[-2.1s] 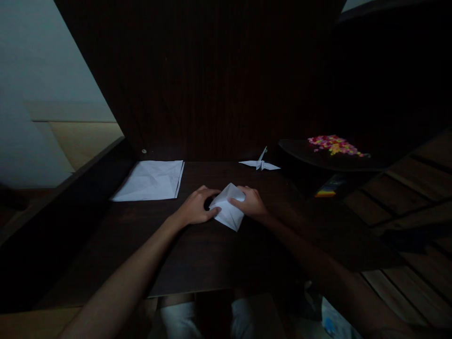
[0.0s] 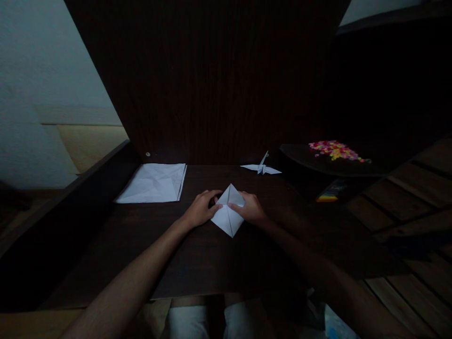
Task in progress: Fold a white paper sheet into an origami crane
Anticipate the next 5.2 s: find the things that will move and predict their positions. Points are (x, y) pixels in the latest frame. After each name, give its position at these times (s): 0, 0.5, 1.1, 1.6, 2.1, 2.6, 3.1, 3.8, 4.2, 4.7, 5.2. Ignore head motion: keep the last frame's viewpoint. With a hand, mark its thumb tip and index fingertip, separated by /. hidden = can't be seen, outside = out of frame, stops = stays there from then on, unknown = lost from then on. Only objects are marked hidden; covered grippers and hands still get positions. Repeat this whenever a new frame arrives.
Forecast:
partly folded white origami paper: (229, 211) (228, 211) (228, 208) (227, 208) (226, 208) (226, 207) (227, 209) (229, 214) (230, 215) (227, 212) (218, 202)
left hand: (221, 206)/(225, 193) (218, 204)/(220, 205) (224, 212)/(225, 205) (225, 214)/(224, 207) (225, 215)/(224, 207) (223, 209)/(225, 208) (226, 214)/(223, 208) (229, 219)/(228, 210) (230, 223)/(230, 214) (224, 215)/(227, 202) (211, 203)/(218, 201)
right hand: (230, 204)/(231, 201) (231, 202)/(230, 197) (243, 205)/(230, 197) (240, 209)/(234, 198) (235, 207)/(232, 195) (232, 209)/(229, 191) (231, 207)/(228, 194) (228, 204)/(234, 207) (231, 196)/(232, 199) (237, 191)/(240, 191) (237, 199)/(234, 199)

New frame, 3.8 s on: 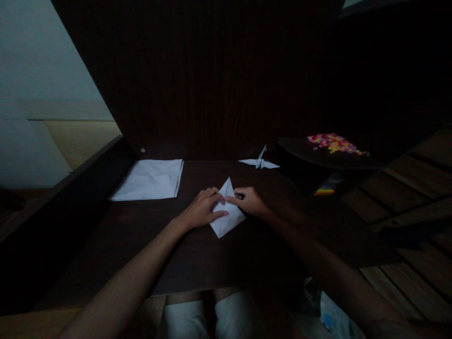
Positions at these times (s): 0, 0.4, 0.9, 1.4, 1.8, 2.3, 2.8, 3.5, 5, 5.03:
partly folded white origami paper: (227, 209) (228, 210) (225, 207) (216, 198) (216, 197) (216, 197) (215, 194) (216, 196) (227, 203) (228, 203)
left hand: (227, 215)/(226, 206) (228, 218)/(228, 209) (222, 210)/(225, 197) (209, 199)/(216, 196) (219, 205)/(221, 192) (223, 211)/(222, 190) (220, 207)/(221, 193) (217, 209)/(225, 181) (222, 194)/(224, 192) (223, 195)/(224, 193)
right hand: (226, 199)/(232, 202) (229, 191)/(230, 194) (235, 186)/(238, 186) (235, 194)/(232, 194) (227, 202)/(219, 192) (222, 209)/(218, 190) (226, 207)/(217, 192) (231, 195)/(223, 189) (233, 188)/(235, 195) (233, 188)/(235, 195)

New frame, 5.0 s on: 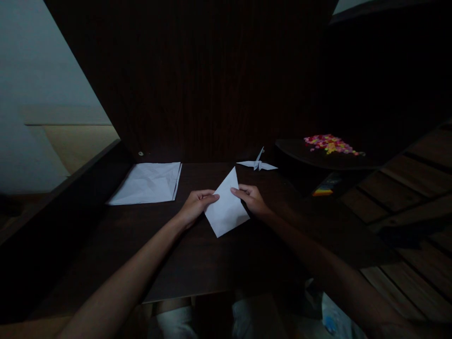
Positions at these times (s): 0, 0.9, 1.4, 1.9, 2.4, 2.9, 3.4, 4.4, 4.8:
partly folded white origami paper: (227, 205) (229, 218) (232, 227) (220, 204) (218, 207) (219, 208) (220, 209) (227, 207) (230, 208)
left hand: (221, 197)/(223, 196) (223, 212)/(225, 210) (230, 216)/(229, 220) (215, 196)/(213, 197) (211, 199)/(211, 199) (216, 205)/(218, 197) (216, 204)/(218, 199) (209, 207)/(219, 200) (211, 213)/(223, 202)
right hand: (231, 190)/(234, 197) (229, 200)/(226, 200) (226, 205)/(229, 208) (228, 200)/(226, 188) (226, 205)/(217, 202) (224, 221)/(215, 200) (227, 233)/(213, 203) (228, 201)/(225, 196) (229, 204)/(227, 195)

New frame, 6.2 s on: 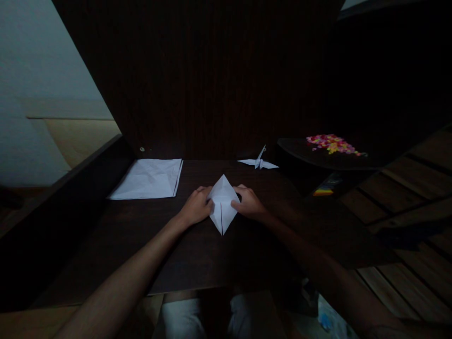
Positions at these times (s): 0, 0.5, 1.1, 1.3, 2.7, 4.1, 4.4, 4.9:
left hand: (211, 201)/(217, 194) (211, 202)/(217, 186) (211, 203)/(218, 186) (213, 209)/(219, 186) (215, 210)/(222, 191) (223, 209)/(222, 191) (222, 207)/(222, 190) (218, 203)/(221, 191)
right hand: (233, 202)/(228, 197) (233, 202)/(227, 198) (231, 201)/(227, 199) (230, 200)/(228, 199) (225, 206)/(228, 198) (228, 198)/(229, 196) stops

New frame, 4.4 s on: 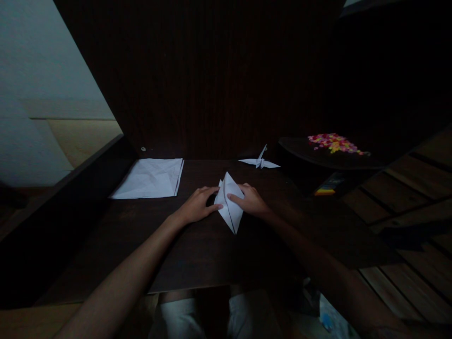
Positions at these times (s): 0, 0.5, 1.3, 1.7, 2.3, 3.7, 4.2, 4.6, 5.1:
left hand: (223, 207)/(223, 190) (219, 202)/(222, 191) (217, 199)/(222, 200) (225, 209)/(228, 199) (224, 208)/(227, 202) (223, 211)/(228, 186) (223, 211)/(227, 185) (223, 211)/(223, 179) (223, 211)/(221, 178)
right hand: (229, 195)/(229, 194) (230, 198)/(229, 195) (231, 199)/(229, 194) (238, 204)/(228, 191) (234, 205)/(228, 191) (231, 191)/(226, 195) (234, 201)/(225, 191) (230, 202)/(224, 190) (229, 204)/(230, 201)

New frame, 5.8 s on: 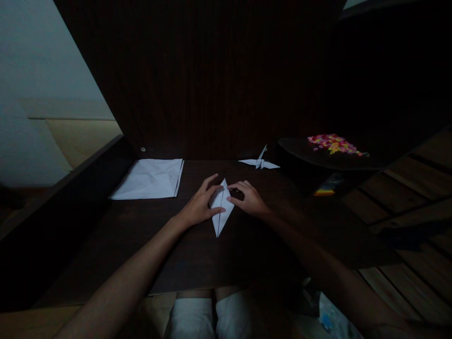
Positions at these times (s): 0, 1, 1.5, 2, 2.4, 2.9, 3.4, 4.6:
partly folded white origami paper: (222, 206) (215, 195) (213, 194) (212, 193) (211, 190) (211, 189) (211, 186) (222, 217)
left hand: (225, 210)/(226, 188) (206, 198)/(214, 194) (217, 200)/(217, 188) (218, 202)/(221, 193) (213, 201)/(221, 196) (217, 200)/(222, 194) (213, 193)/(218, 186) (228, 205)/(233, 200)
right hand: (229, 198)/(227, 190) (224, 205)/(219, 191) (224, 208)/(217, 192) (230, 197)/(224, 190) (231, 197)/(224, 190) (229, 195)/(224, 192) (228, 197)/(230, 174) (232, 190)/(231, 200)

